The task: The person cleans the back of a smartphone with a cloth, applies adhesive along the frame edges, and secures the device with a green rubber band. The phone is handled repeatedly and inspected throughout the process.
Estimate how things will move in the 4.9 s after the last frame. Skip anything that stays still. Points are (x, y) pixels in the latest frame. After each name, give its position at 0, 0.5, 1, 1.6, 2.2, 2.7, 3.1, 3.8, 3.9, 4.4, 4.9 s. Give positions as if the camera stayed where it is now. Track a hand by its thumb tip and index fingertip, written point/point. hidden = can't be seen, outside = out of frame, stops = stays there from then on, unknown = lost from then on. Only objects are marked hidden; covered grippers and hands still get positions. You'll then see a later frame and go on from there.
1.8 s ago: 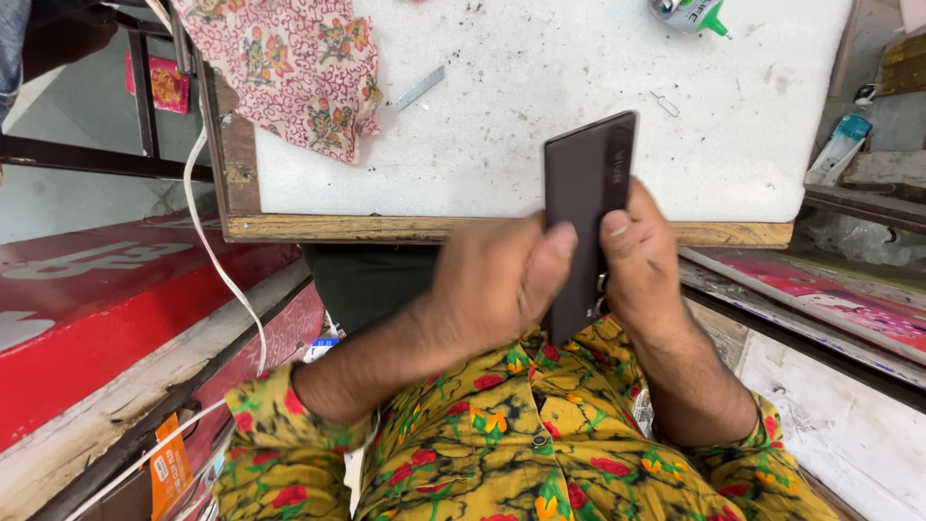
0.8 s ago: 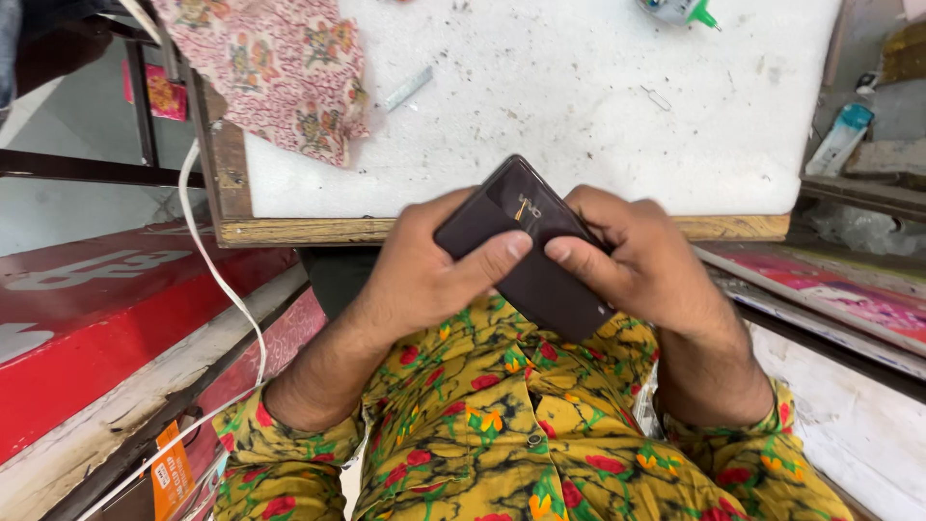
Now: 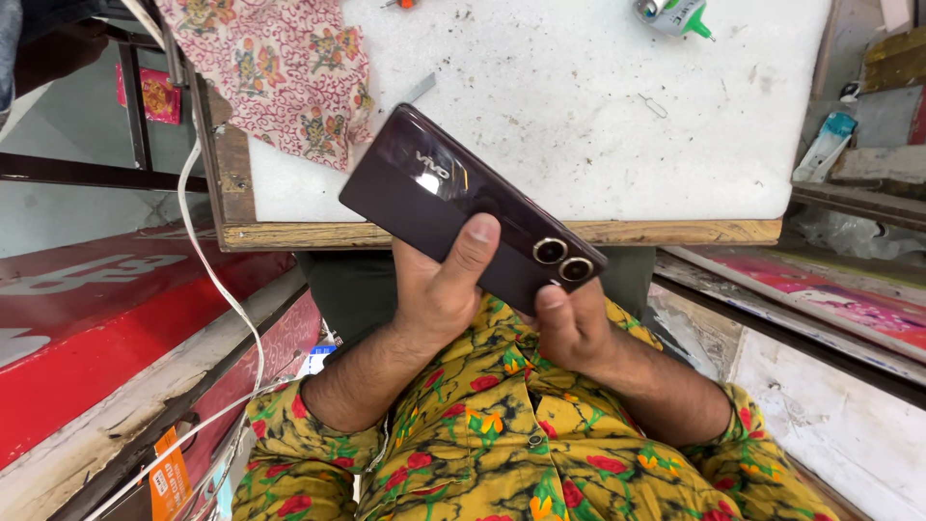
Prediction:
dark Vivo smartphone: (470, 210) (496, 249) (547, 298) (575, 295) (382, 254) (386, 237) (451, 215) (535, 111) (551, 94) (558, 73) (555, 57)
left hand: (485, 226)/(473, 191) (531, 272)/(531, 249) (569, 326)/(569, 287) (583, 331)/(581, 290) (401, 282)/(399, 230) (399, 245)/(400, 216) (472, 229)/(476, 218) (507, 153)/(551, 121) (485, 145)/(529, 101) (495, 270)/(530, 242) (488, 264)/(516, 242)
right hand: (564, 284)/(527, 279) (563, 284)/(531, 269) (632, 161)/(606, 207) (662, 213)/(642, 116) (604, 268)/(568, 244) (515, 273)/(507, 243) (527, 244)/(530, 210) (581, 94)/(513, 76) (599, 71)/(518, 61) (616, 34)/(524, 28) (615, 27)/(521, 24)

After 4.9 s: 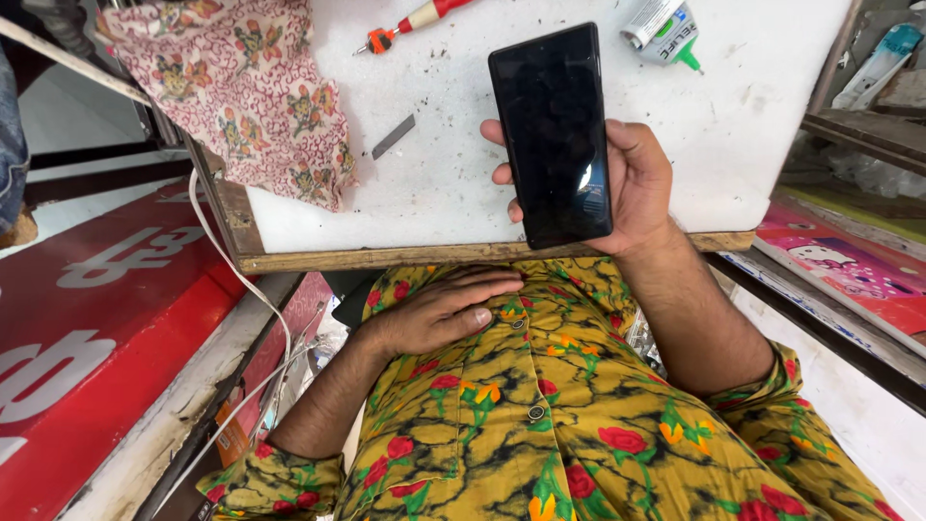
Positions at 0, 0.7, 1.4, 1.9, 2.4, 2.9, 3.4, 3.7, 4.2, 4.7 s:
dark Vivo smartphone: (553, 137) (548, 149) (566, 138) (571, 131) (581, 109) (573, 138) (558, 147) (523, 154) (522, 172) (527, 188)
left hand: (489, 316)/(517, 285) (531, 247)/(519, 245) (516, 243)/(520, 243) (516, 223)/(518, 223) (510, 202)/(519, 209) (508, 213)/(514, 218) (516, 232)/(493, 181) (550, 259)/(490, 142) (535, 251)/(476, 128) (484, 185)/(475, 130)
right hand: (613, 118)/(519, 96) (608, 138)/(519, 115) (636, 133)/(520, 127) (642, 113)/(527, 99) (649, 107)/(531, 105) (643, 120)/(542, 110) (619, 147)/(531, 122) (536, 202)/(532, 116) (534, 194)/(533, 112) (557, 208)/(527, 130)

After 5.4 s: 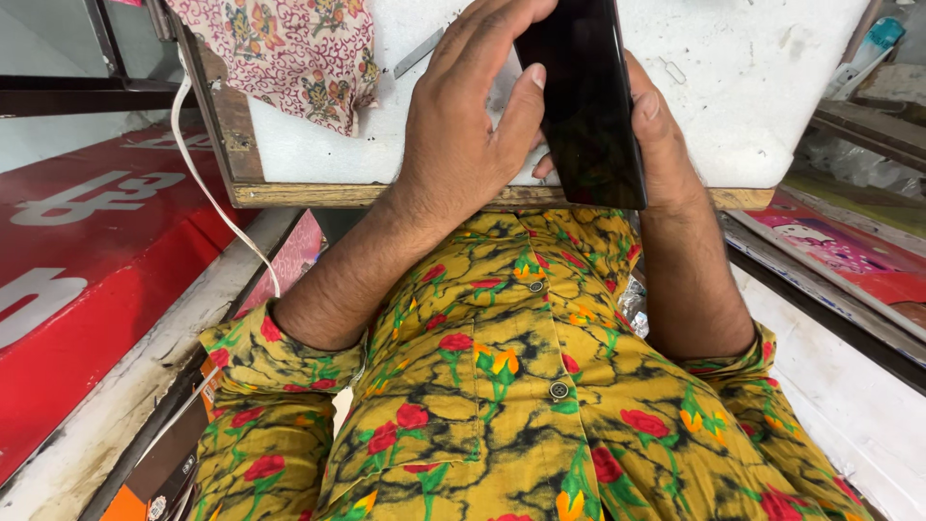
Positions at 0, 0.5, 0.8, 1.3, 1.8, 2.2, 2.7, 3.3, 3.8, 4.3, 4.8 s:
dark Vivo smartphone: (583, 94) (584, 89) (583, 93) (569, 111) (565, 117) (572, 109) (587, 111) (605, 116) (624, 119) (615, 115) (623, 123)
left hand: (531, 75)/(537, 13) (536, 80)/(544, 11) (537, 78)/(543, 9) (537, 36)/(524, 20) (556, 70)/(509, 33) (531, 77)/(507, 30) (550, 122)/(505, 12) (549, 178)/(551, 90) (478, 289)/(462, 274) (469, 318)/(439, 304) (450, 327)/(448, 281)
right hand: (655, 103)/(572, 32) (656, 101)/(576, 34) (652, 107)/(570, 53) (623, 128)/(554, 74) (614, 136)/(555, 73) (614, 133)/(558, 69) (628, 144)/(594, 43) (622, 143)/(658, 26) (643, 137)/(688, 32) (641, 130)/(681, 35) (652, 129)/(678, 45)

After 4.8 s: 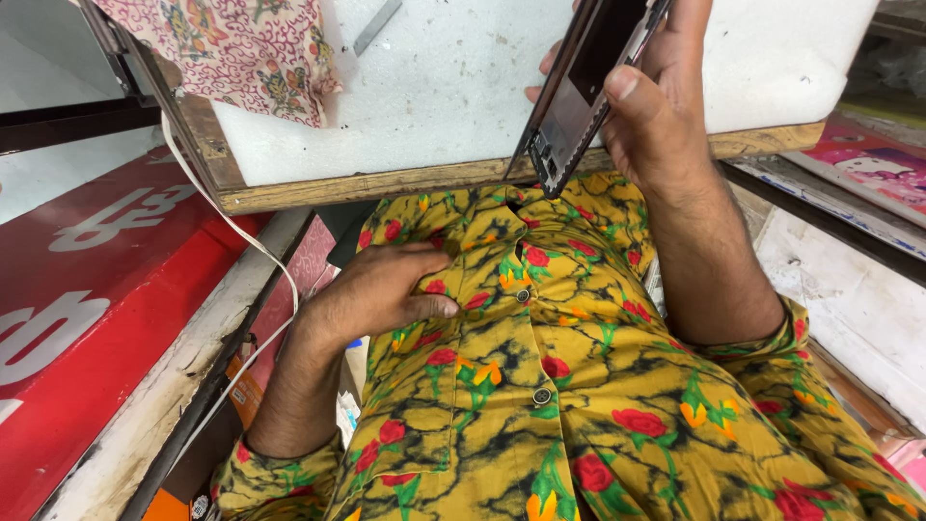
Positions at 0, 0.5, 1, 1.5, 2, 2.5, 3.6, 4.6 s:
dark Vivo smartphone: (590, 72) (592, 72) (578, 77) (602, 67) (636, 53) (616, 50) (593, 71) (596, 78)
white glue tube with green nozzle: hidden hidden hidden hidden hidden hidden (482, 183) (551, 203)
left hand: (450, 312)/(445, 265) (514, 187)/(492, 120) (520, 160)/(508, 94) (365, 82)/(349, 39) unknown
right hand: (615, 75)/outside (623, 73)/outside (635, 77)/outside (643, 76)/outside (657, 84)/outside (644, 84)/outside (630, 72)/outside (650, 67)/outside

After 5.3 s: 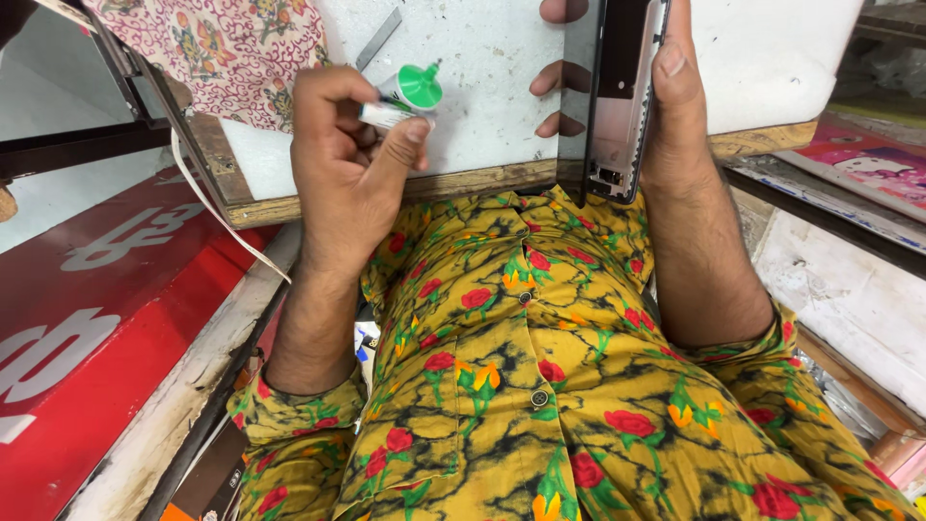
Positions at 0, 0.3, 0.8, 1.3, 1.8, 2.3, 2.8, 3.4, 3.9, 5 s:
dark Vivo smartphone: (615, 80) (623, 83) (624, 84) (627, 91) (586, 96) (576, 91) (572, 92) (569, 89) (564, 91) (568, 99)
white glue tube with green nozzle: (405, 98) (441, 78) (420, 109) (455, 138) (567, 162) (583, 192) (589, 203) (590, 206) (586, 203) (567, 155)
left hand: (419, 117)/(377, 86) (453, 120)/(442, 96) (443, 118)/(421, 126) (480, 164)/(449, 110) (569, 190)/(577, 118) (549, 204)/(579, 157) (571, 204)/(588, 172) (569, 202)/(587, 177) (563, 198)/(582, 172) (533, 173)/(556, 125)
right hand: (679, 69)/outside (686, 61)/outside (690, 65)/outside (704, 59)/outside (606, 103)/(583, 9) (619, 71)/(569, 41) (612, 65)/(563, 56) (611, 66)/(564, 58) (611, 69)/(563, 38) (612, 80)/(567, 29)

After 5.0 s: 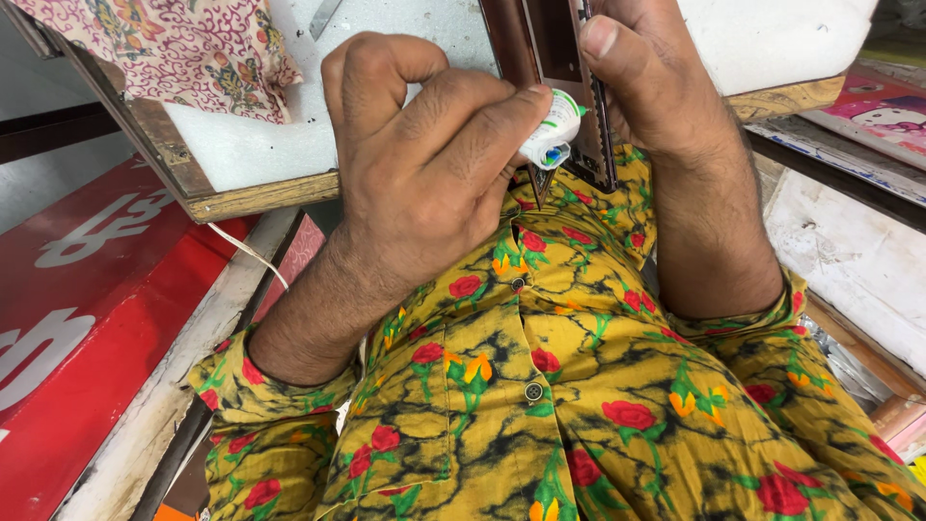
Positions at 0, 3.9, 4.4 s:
dark Vivo smartphone: (553, 61) (565, 54) (607, 26)
white glue tube with green nozzle: (550, 130) hidden (442, 177)
left hand: (513, 152)/(535, 96) (372, 16)/(365, 4) (448, 183)/(426, 140)
right hand: (602, 36)/outside (610, 64)/outside outside

